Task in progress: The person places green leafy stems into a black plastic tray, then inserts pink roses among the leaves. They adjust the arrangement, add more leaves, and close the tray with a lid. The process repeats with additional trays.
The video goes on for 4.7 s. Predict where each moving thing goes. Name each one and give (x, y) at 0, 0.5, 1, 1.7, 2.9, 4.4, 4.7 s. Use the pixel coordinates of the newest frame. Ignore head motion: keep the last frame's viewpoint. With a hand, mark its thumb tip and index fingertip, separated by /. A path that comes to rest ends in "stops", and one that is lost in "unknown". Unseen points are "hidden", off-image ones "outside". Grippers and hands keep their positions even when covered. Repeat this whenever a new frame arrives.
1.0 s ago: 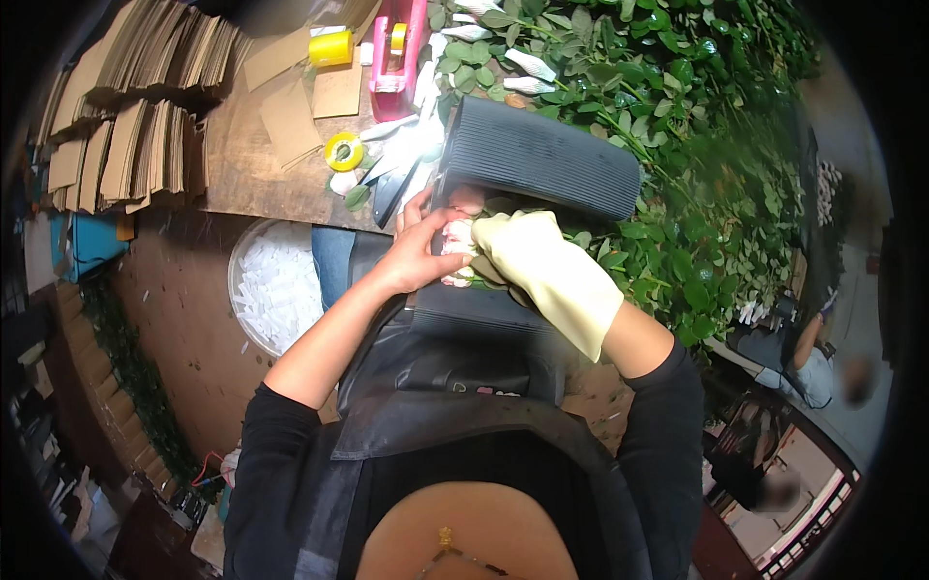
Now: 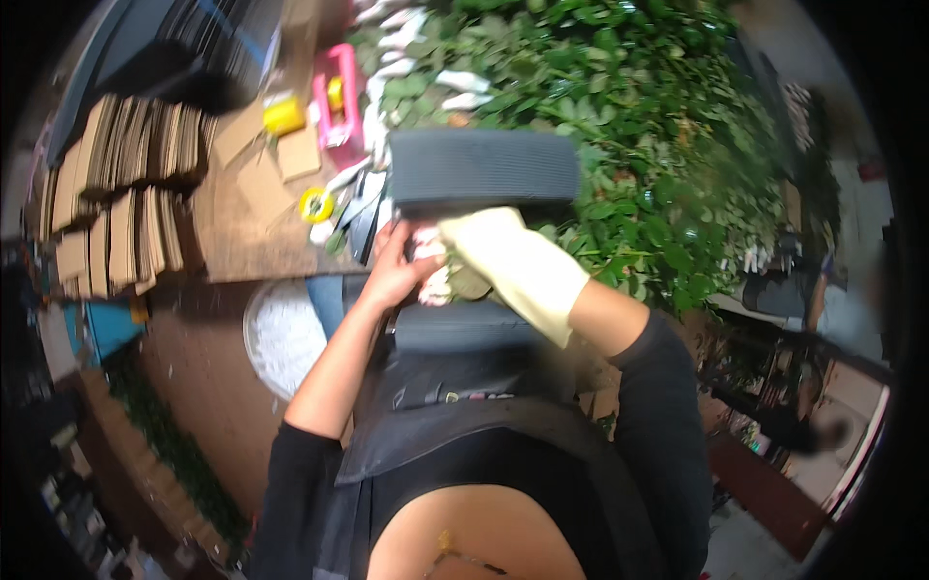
black corrugated wrapping sheet: (479, 239) (479, 239) (479, 239) (479, 239) (479, 239) (491, 304) (482, 291)
pink rose with leafy stem: hidden hidden (533, 1) (736, 373) (438, 225) hidden hidden
white mesh bud sleeve: hidden hidden outside (626, 540) (632, 498) stops
left hand: (443, 258)/(427, 224) (423, 252)/(408, 243) (427, 249)/(417, 234) (431, 235)/(416, 225) (441, 235)/(426, 218) (394, 215)/(406, 209) (387, 251)/(387, 244)
right hand: (448, 231)/(440, 232) (500, 87)/(489, 84) (629, 55)/(615, 22) (763, 304)/(774, 272) (462, 243)/(458, 222) (604, 222)/(572, 213) (491, 266)/(485, 217)

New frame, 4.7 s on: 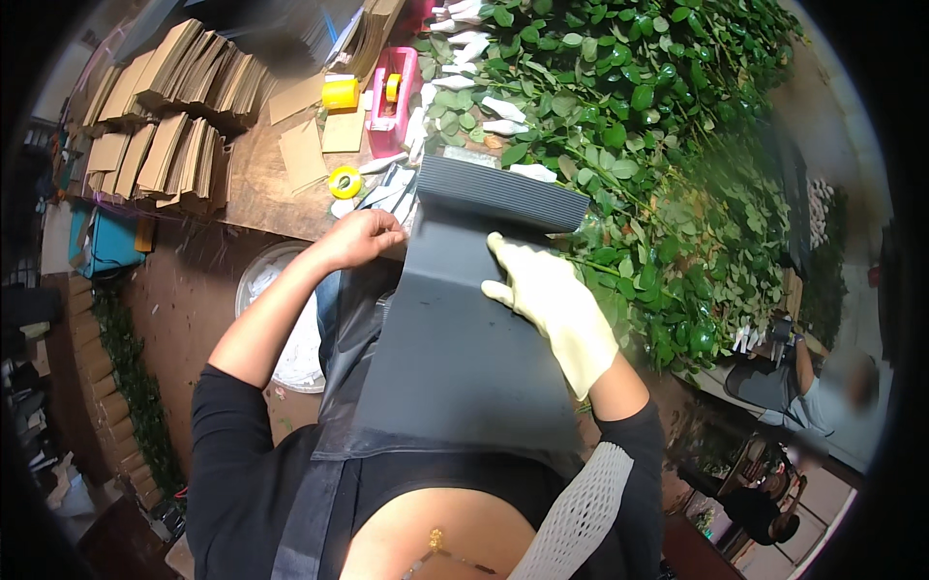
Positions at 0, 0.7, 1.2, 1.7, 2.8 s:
black corrugated wrapping sheet: (476, 297) (479, 258) (516, 214) (539, 209) (489, 271)
small brown cardboard piece: (305, 158) (305, 158) (302, 156) (323, 180) (464, 276)
left hand: (398, 243)/(400, 238) (473, 304)/(496, 249) (495, 270)/(516, 237) (508, 270)/(527, 244) (477, 287)/(498, 243)
right hand: (490, 279)/(497, 232) (472, 327)/(456, 301) (306, 169)/(313, 141) (311, 157)/(323, 114) (482, 261)/(482, 257)

